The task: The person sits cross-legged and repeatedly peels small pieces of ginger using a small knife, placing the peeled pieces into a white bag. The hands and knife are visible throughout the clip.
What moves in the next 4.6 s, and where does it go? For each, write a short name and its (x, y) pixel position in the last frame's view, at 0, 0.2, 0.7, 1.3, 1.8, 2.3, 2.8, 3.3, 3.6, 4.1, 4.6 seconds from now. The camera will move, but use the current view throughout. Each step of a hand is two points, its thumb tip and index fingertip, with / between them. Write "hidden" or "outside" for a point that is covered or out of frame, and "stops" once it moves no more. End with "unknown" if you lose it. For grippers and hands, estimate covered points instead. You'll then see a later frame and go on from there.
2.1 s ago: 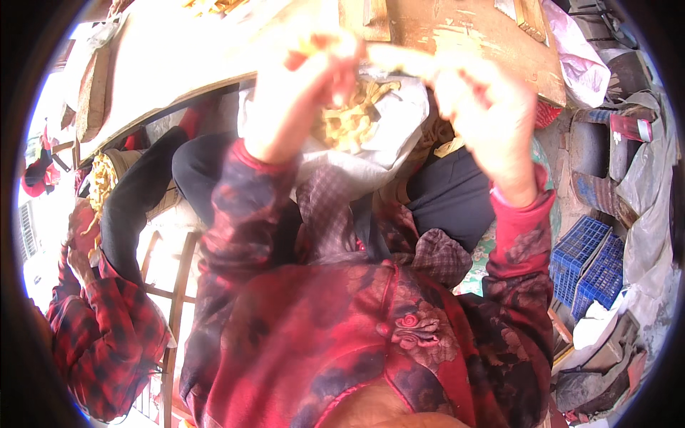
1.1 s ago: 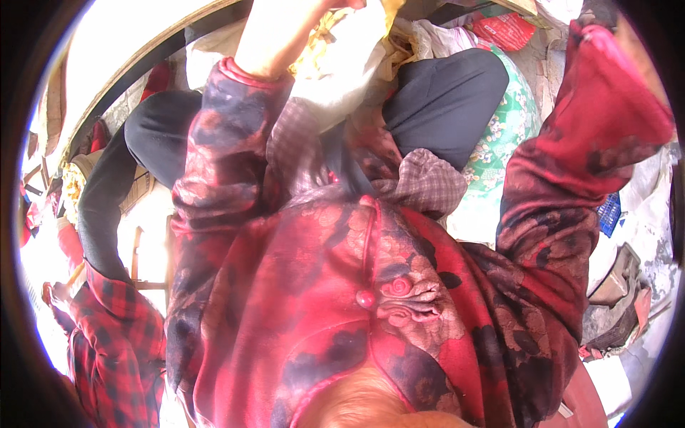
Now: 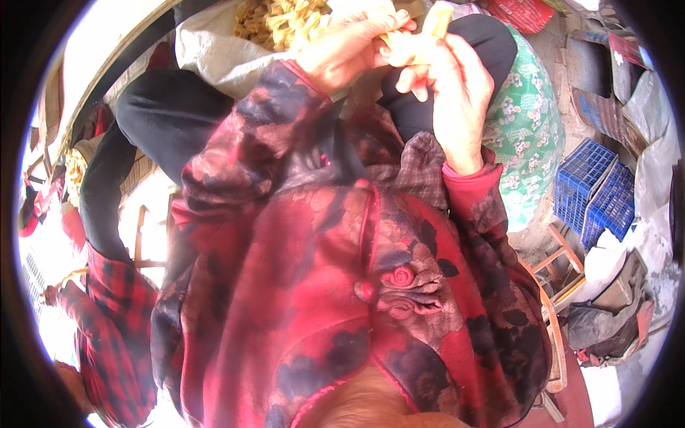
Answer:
long pale yellow strip: (412, 39) (383, 32) (364, 56) (357, 42) (353, 55) (350, 54) (348, 84) (319, 26) hidden outside (360, 8)
left hand: (396, 20)/(409, 27) (383, 45)/(394, 50) (355, 46)/(371, 22) (345, 49)/(348, 36) (347, 57)/(339, 51) (318, 56)/(334, 60) (318, 73)/(322, 74) (280, 22)/(272, 28) unknown
right hand: (437, 45)/(418, 41) (395, 41)/(389, 33) (374, 55)/(366, 57) (360, 50)/(358, 32) (348, 40)/(345, 36) (377, 68)/(371, 58) (379, 95)/(372, 91) (354, 29)/(347, 30) unknown

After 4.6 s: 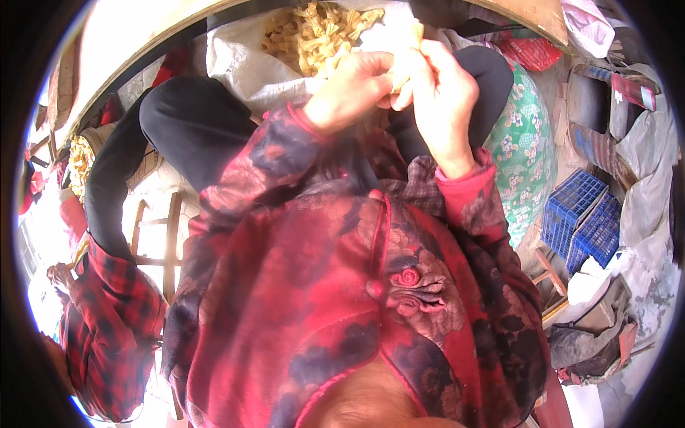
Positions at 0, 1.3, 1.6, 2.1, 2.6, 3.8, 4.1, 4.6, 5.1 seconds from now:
long pale yellow strip: (402, 59) (374, 73) (369, 69) (370, 82) (367, 62) (389, 79) (393, 90) (387, 74) (363, 85)
left hand: (406, 78)/(411, 84) (372, 84)/(367, 66) (340, 53)/(342, 71) (377, 90)/(370, 96) (344, 42)/(345, 44) (362, 84)/(370, 72) (401, 71)/(417, 68) (367, 78)/(374, 69) (351, 77)/(363, 63)
right hand: (406, 57)/(402, 48) (386, 72)/(375, 63) (383, 81)/(375, 75) (380, 94)/(376, 90) (396, 76)/(386, 71) (387, 92)/(383, 77) (392, 106)/(387, 97) (393, 69)/(387, 78) (370, 88)/(362, 88)

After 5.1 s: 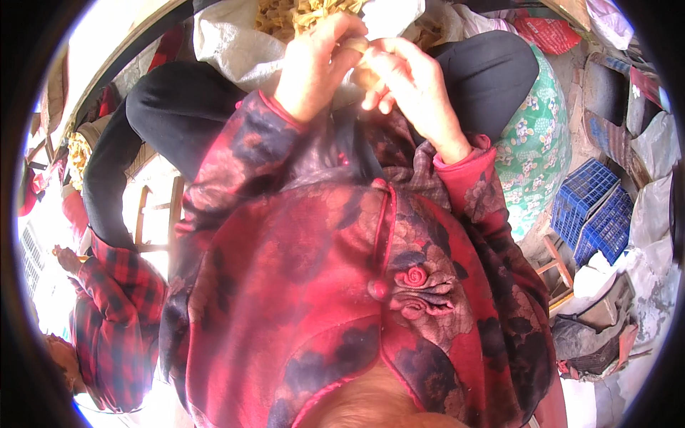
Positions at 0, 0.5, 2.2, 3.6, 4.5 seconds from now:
long pale yellow strip: (362, 58) (369, 47) (368, 66) hidden (378, 51)
left hand: (348, 49)/(361, 34) (356, 44)/(365, 31) (353, 61)/(358, 57) unknown
right hand: (369, 61)/(360, 61) (387, 50)/(376, 40) (384, 78)/(375, 71) outside (366, 82)/(364, 71)

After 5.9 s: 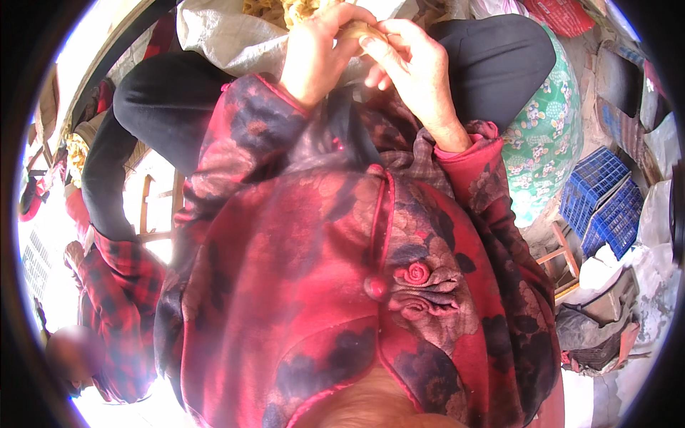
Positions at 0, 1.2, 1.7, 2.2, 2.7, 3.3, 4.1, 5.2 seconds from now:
long pale yellow strip: (360, 32) (367, 35) (375, 50) (353, 55) (351, 46) (364, 63) (368, 55) (356, 63)
left hand: (357, 34)/(366, 20) (304, 10)/(302, 39) (357, 46)/(364, 37) (304, 29)/(314, 30) (314, 10)/(323, 13) (335, 7)/(356, 9) (324, 13)/(358, 4) (349, 64)/(368, 40)
right hand: (366, 43)/(368, 32) (381, 53)/(379, 36) (377, 64)/(369, 50) (385, 78)/(377, 74) (355, 37)/(346, 41) (372, 67)/(363, 63) (360, 80)/(354, 29) (367, 47)/(355, 73)

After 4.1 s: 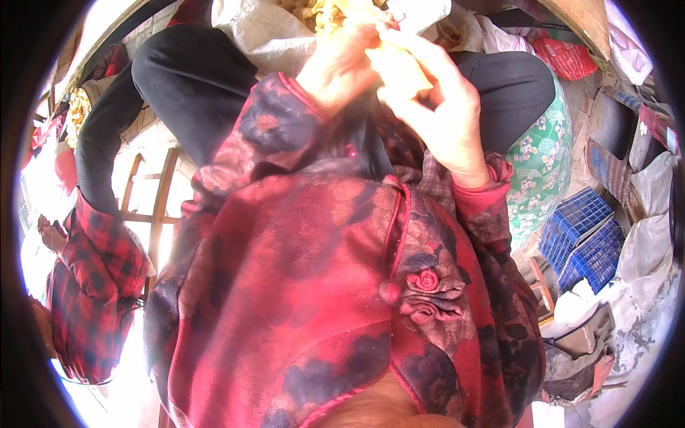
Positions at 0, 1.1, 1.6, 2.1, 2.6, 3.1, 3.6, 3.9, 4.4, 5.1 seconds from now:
long pale yellow strip: (396, 66) (381, 73) (397, 49) (390, 48) (392, 69) (383, 76) (390, 71) (445, 40) (420, 66) (406, 58)
left hand: (363, 21)/(395, 20) (373, 73)/(397, 54) (380, 48)/(387, 39) (388, 60)/(379, 46) (335, 25)/(339, 43) (381, 61)/(381, 60) (404, 45)/(410, 43) (398, 17)/(410, 56) (426, 85)/(435, 88) (396, 50)/(399, 43)
right hand: (387, 86)/(393, 39) (395, 60)/(378, 82) (394, 60)/(398, 41) (405, 45)/(396, 37) (407, 76)/(402, 62) (390, 81)/(387, 73) (387, 77)/(395, 45) (517, 17)/(490, 8) (422, 50)/(424, 53) (407, 67)/(411, 54)

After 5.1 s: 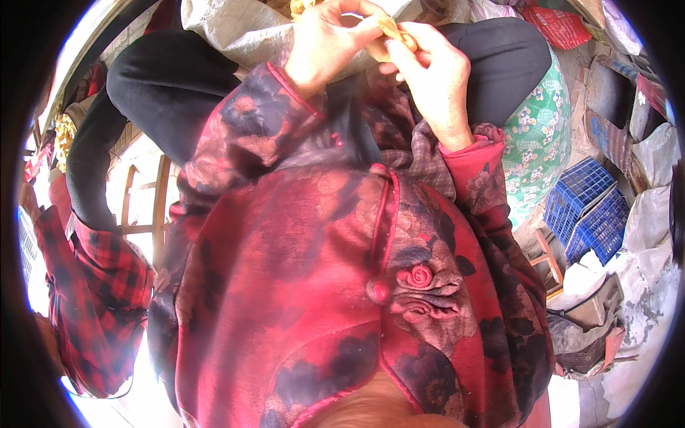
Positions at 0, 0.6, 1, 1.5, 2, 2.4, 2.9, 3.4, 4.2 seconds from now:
long pale yellow strip: (390, 34) (379, 37) (379, 45) (379, 67) (375, 66) (383, 62) (368, 89) (343, 61) (379, 57)
left hand: (377, 28)/(380, 20) (370, 41)/(374, 20) (391, 62)/(379, 38) (354, 57)/(352, 77) (360, 64)/(360, 78) (358, 70)/(359, 57) (313, 96)/(314, 90) (339, 80)/(341, 58) (333, 64)/(332, 48)
right hand: (391, 43)/(394, 30) (399, 37)/(392, 27) (377, 39)/(383, 31) (413, 48)/(409, 61) (365, 81)/(355, 43) (379, 74)/(375, 39) (433, 114)/(428, 116) (349, 78)/(333, 53) (423, 72)/(419, 73)

